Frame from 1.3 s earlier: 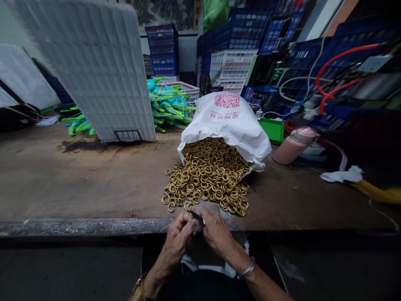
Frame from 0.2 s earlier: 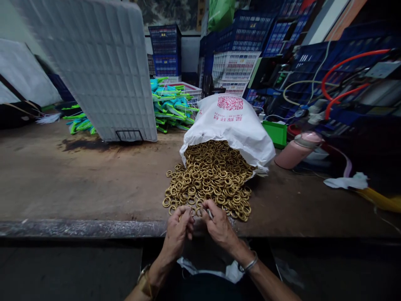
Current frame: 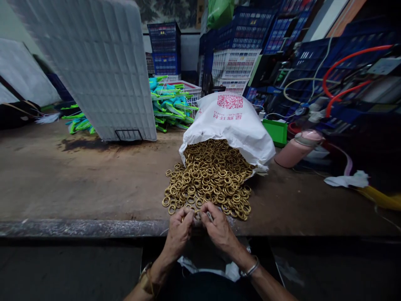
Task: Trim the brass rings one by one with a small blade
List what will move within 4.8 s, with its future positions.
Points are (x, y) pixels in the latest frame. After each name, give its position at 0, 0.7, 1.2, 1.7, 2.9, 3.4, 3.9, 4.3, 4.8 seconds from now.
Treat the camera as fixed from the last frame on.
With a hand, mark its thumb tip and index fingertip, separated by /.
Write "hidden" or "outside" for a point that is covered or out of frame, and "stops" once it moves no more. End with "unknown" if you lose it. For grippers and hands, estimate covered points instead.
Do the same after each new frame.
small dark trimming blade: (209, 217) (207, 209) (198, 218) (206, 207) (211, 203) (211, 203) (212, 204) (210, 207) (212, 203)
brass ring: (197, 216) (196, 217) (191, 219) (187, 217) hidden hidden hidden hidden hidden
brass ring: hidden hidden hidden hidden (205, 201) (201, 213) stops
left hand: (195, 210)/(194, 218) (196, 214)/(195, 225) (195, 211)/(192, 221) (188, 214)/(190, 223) (195, 208)/(194, 207) (200, 212)/(204, 212) (202, 210)/(202, 218) (203, 211)/(200, 219) (202, 211)/(199, 220)
right hand: (201, 211)/(201, 215) (200, 210)/(200, 216) (207, 227)/(197, 220) (211, 212)/(205, 208) (205, 202)/(207, 207) (199, 211)/(202, 213) (202, 205)/(204, 214) (201, 207)/(202, 215) (204, 204)/(203, 214)

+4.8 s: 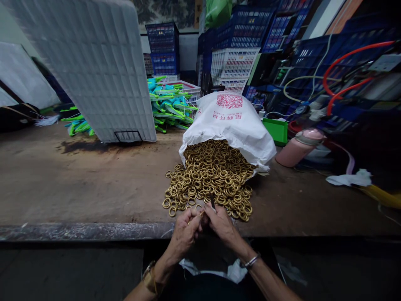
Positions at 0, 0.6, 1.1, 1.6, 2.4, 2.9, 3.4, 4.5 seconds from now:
small dark trimming blade: (213, 204) (200, 217) (198, 216) (203, 207) (197, 213) (206, 212) (208, 209) (206, 234)
brass ring: (202, 214) (194, 217) (191, 219) (180, 217) hidden hidden hidden hidden
brass ring: hidden hidden hidden hidden (200, 207) (193, 216) (196, 218) (205, 244)
left hand: (203, 213)/(200, 222) (199, 215)/(197, 221) (196, 215)/(193, 222) (179, 211)/(180, 218) (180, 212)/(180, 215) (188, 213)/(187, 212) (194, 215)/(194, 221) (206, 239)/(202, 248)
right hand: (205, 206)/(204, 216) (210, 224)/(199, 214) (209, 218)/(200, 206) (204, 211)/(203, 208) (206, 217)/(199, 209) (199, 209)/(198, 214) (199, 213)/(200, 219) (215, 242)/(205, 238)

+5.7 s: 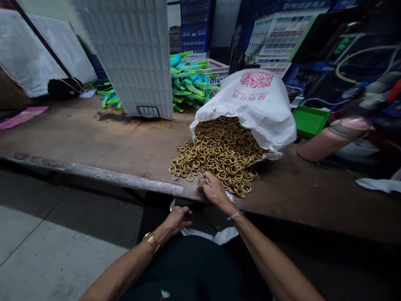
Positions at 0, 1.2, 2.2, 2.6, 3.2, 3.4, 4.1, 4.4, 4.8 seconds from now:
small dark trimming blade: (207, 180) (212, 190) (201, 193) (189, 176) (209, 178) (210, 182) (212, 190) (200, 194) (196, 172)
brass ring: (200, 183) (201, 196) (194, 197) (184, 194) hidden hidden hidden hidden hidden
brass ring: hidden hidden hidden hidden (197, 183) (197, 187) (201, 191) (194, 191) (187, 191)
left hand: (192, 205)/(192, 208) (202, 198)/(201, 204) (193, 196)/(194, 203) (183, 191)/(185, 195) (192, 183)/(192, 184) (196, 186)/(196, 192) (198, 186)/(197, 194) (197, 188)/(194, 195) (188, 186)/(190, 193)
right hand: (201, 180)/(200, 182) (203, 193)/(204, 200) (212, 199)/(207, 195) (192, 179)/(195, 177) (199, 181)/(200, 183) (199, 184)/(201, 189) (206, 187)/(203, 193) (210, 198)/(204, 193) (201, 178)/(199, 172)

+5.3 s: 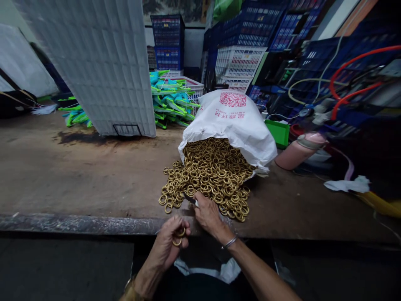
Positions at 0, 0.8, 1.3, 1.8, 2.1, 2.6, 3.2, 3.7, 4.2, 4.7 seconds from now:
small dark trimming blade: (192, 201) (210, 216) (211, 213) (198, 228) (201, 211) (187, 193) (206, 206) (212, 211) (207, 213) (205, 211)
brass ring: hidden (199, 226) (200, 226) (193, 231) (197, 233) (181, 231) hidden hidden hidden hidden
brass ring: hidden hidden hidden hidden hidden hidden (195, 209) (202, 224) (197, 221) (196, 221)
left hand: (183, 217)/(183, 224) (199, 227)/(202, 232) (199, 224)/(199, 236) (196, 226)/(194, 235) (193, 233)/(194, 242) (181, 225)/(187, 223) (189, 216)/(188, 213) (199, 224)/(204, 226) (200, 221)/(200, 228) (196, 218)/(194, 231)
right hand: (197, 204)/(193, 202) (202, 219)/(201, 227) (203, 217)/(201, 227) (209, 235)/(198, 228) (211, 219)/(204, 213) (194, 197)/(192, 190) (198, 207)/(200, 210) (202, 220)/(202, 224) (198, 218)/(199, 226) (196, 215)/(197, 225)

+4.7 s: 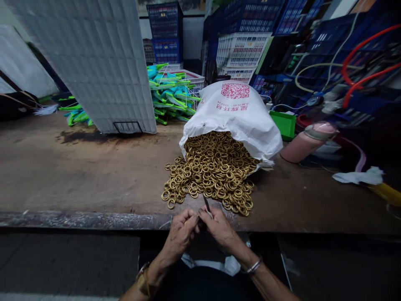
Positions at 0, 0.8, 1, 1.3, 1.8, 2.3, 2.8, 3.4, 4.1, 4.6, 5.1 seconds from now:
small dark trimming blade: (207, 207) (199, 221) (220, 213) (249, 212) (220, 199) (203, 188) (210, 193) (196, 203) (219, 211) (218, 210) (218, 221)
brass ring: (199, 217) (192, 224) (207, 244) (205, 250) hidden hidden hidden hidden hidden hidden hidden
left hand: (198, 214)/(196, 226) (197, 222)/(193, 230) (205, 241)/(201, 249) (208, 245)/(203, 251) (207, 241)/(207, 248) (201, 239)/(206, 246) (201, 232)/(203, 231) (210, 245)/(211, 254) (207, 221)/(209, 223) (206, 221)/(206, 226) (203, 223)/(203, 232)
right hand: (199, 210)/(200, 220) (212, 228)/(202, 220) (232, 223)/(221, 215) (242, 212)/(250, 203) (219, 200)/(226, 193) (203, 193)/(205, 188) (211, 199)/(210, 184) (202, 206)/(196, 203) (208, 213)/(211, 227) (208, 213)/(210, 222) (211, 217)/(207, 222)

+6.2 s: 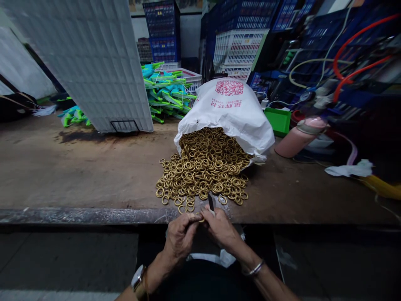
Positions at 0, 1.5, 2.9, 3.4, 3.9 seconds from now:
small dark trimming blade: (211, 204) (207, 222) (221, 196) (208, 218) (207, 211)
left hand: (198, 223)/(204, 220) (198, 214)/(198, 217) (194, 217)/(198, 220) (196, 214)/(194, 223) unknown
right hand: (201, 208)/(204, 218) (212, 229)/(199, 221) (224, 200)/(226, 199) (200, 217)/(200, 220) (197, 211)/(200, 218)

